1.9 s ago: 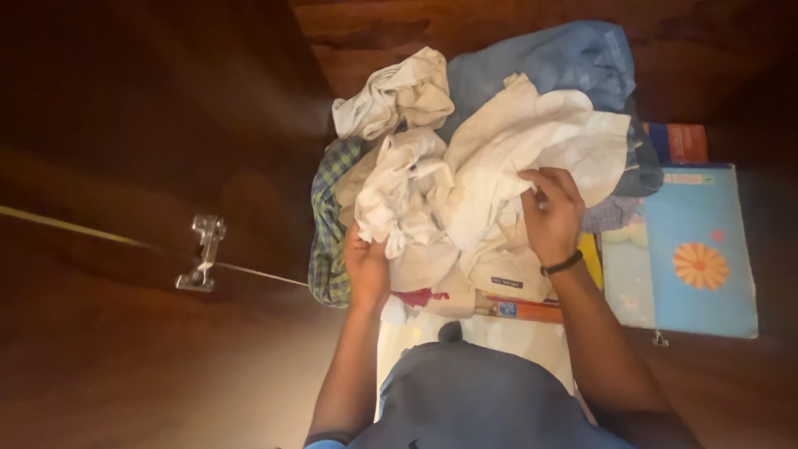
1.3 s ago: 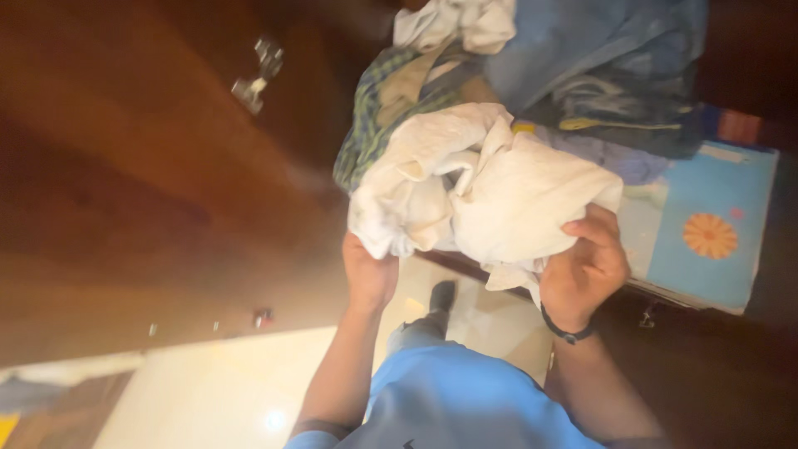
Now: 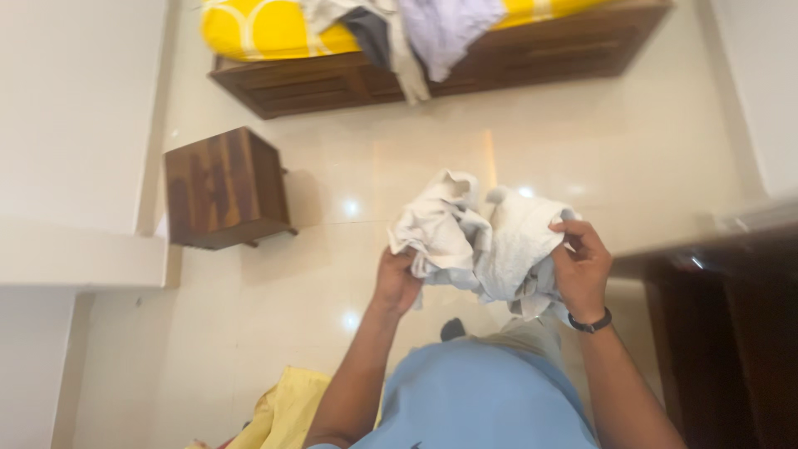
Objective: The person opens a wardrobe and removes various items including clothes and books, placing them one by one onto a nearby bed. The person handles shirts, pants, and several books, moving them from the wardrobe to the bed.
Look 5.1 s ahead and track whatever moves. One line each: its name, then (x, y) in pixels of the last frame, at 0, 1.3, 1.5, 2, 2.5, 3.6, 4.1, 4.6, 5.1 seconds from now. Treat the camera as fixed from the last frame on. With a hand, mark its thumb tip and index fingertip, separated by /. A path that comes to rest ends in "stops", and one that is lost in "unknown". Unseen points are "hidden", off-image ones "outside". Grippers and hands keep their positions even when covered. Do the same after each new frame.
bundle of white clothes: (484, 243) outside outside outside stops
left hand: (416, 247)/(422, 226) outside outside (380, 135)/(385, 127) (408, 129)/(420, 119) (554, 311)/(566, 307) (734, 321)/(738, 320) outside outside
right hand: (555, 243)/(555, 228) outside outside (397, 108)/(409, 101) (423, 142)/(436, 142) (601, 309)/(617, 308) outside outside outside

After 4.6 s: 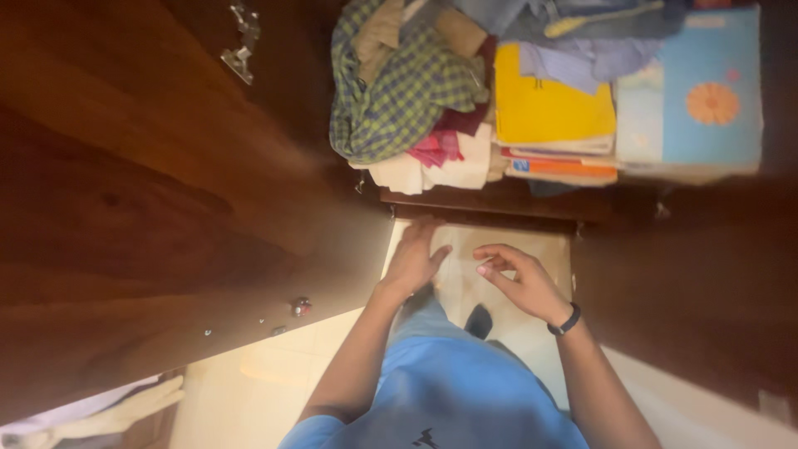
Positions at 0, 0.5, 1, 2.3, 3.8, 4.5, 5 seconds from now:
green plaid shirt: (399, 90) (394, 90) (363, 58) (320, 434) outside outside outside
left hand: (449, 248)/(442, 220) (381, 156)/(350, 127) (312, 47)/(304, 34) outside outside outside outside
right hand: (481, 271)/(478, 255) (463, 205)/(456, 194) (456, 174)/(451, 166) (344, 303)/(337, 297) outside outside (284, 441)/(285, 435)

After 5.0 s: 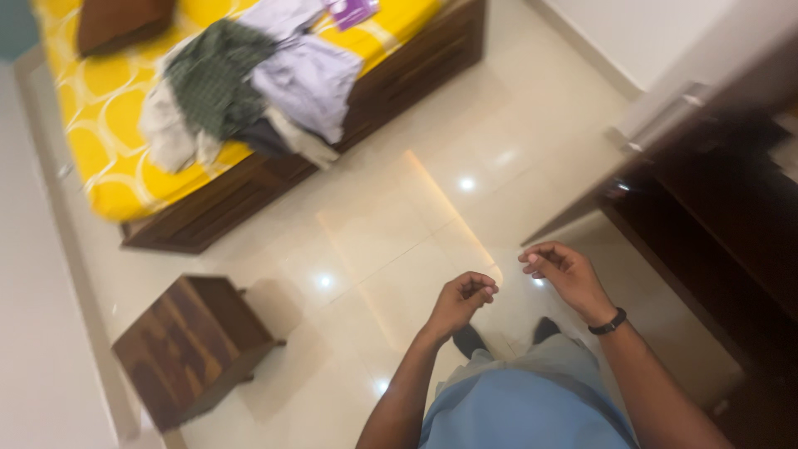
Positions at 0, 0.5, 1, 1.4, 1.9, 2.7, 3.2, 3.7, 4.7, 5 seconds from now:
yellow book: outside outside outside outside outside (785, 217) (677, 243) (513, 239) (445, 166) (415, 142)
left hand: (489, 289)/(492, 286) (631, 308)/(632, 303) (773, 308)/(769, 302) outside outside outside (689, 225)/(660, 214) (504, 229)/(481, 207) (413, 163)/(407, 162) (381, 121)/(378, 123)
right hand: (533, 258)/(526, 253) (713, 291)/(703, 284) outside outside outside outside outside/(787, 259) (566, 238)/(550, 240) (473, 157)/(471, 163) (446, 127)/(451, 130)

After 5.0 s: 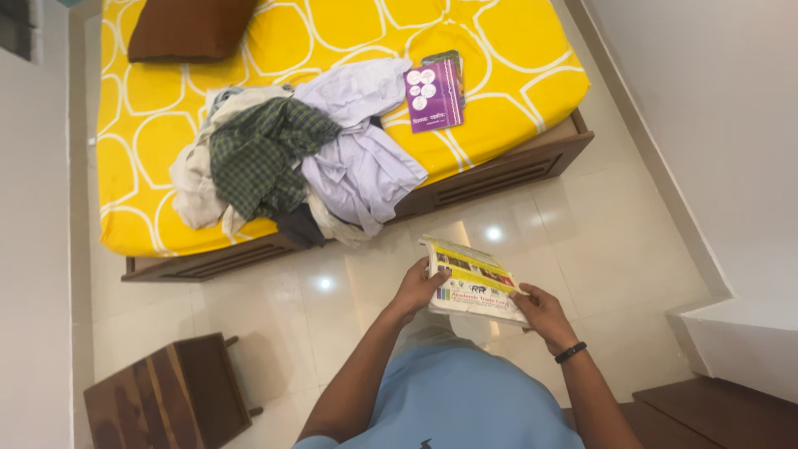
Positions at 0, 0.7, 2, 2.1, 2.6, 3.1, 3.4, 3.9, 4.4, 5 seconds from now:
yellow book: (476, 282) (494, 109) stops
left hand: (446, 271)/(444, 262) (457, 143)/(454, 129) (438, 357)/(440, 340) (426, 362)/(430, 345) (393, 422)/(404, 408) outside outside outside outside outside
right hand: (513, 294)/(518, 288) (522, 162)/(544, 147) (465, 328)/(461, 316) (450, 333)/(448, 321) (428, 413)/(423, 400) outside outside outside outside outside

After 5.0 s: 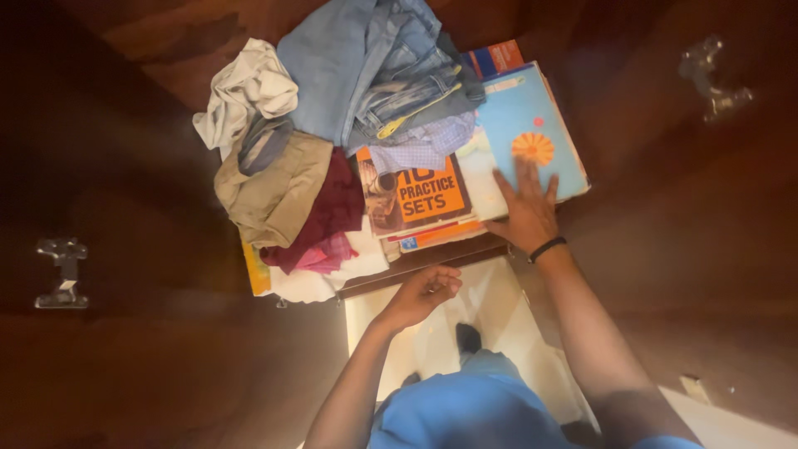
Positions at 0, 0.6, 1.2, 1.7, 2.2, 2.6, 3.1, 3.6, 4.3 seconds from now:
blue notebook with orange flower: (521, 140) (514, 187) (384, 302) outside outside outside outside outside outside
left hand: (454, 288)/(457, 276) (439, 239)/(443, 230) (364, 358)/(345, 331) outside outside outside outside outside outside
right hand: (489, 223)/(497, 165) (495, 265)/(490, 221) (394, 394)/(377, 352) outside outside outside outside outside outside

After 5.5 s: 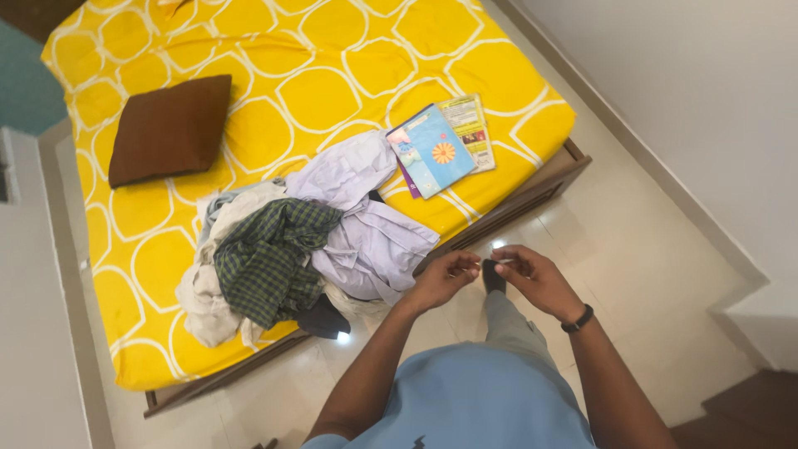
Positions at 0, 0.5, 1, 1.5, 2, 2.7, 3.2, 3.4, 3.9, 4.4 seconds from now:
left hand: (476, 273)/(477, 261) (496, 339)/(502, 327) outside outside outside outside outside outside outside outside
right hand: (499, 268)/(495, 255) (519, 353)/(517, 335) outside outside outside outside outside outside outside outside

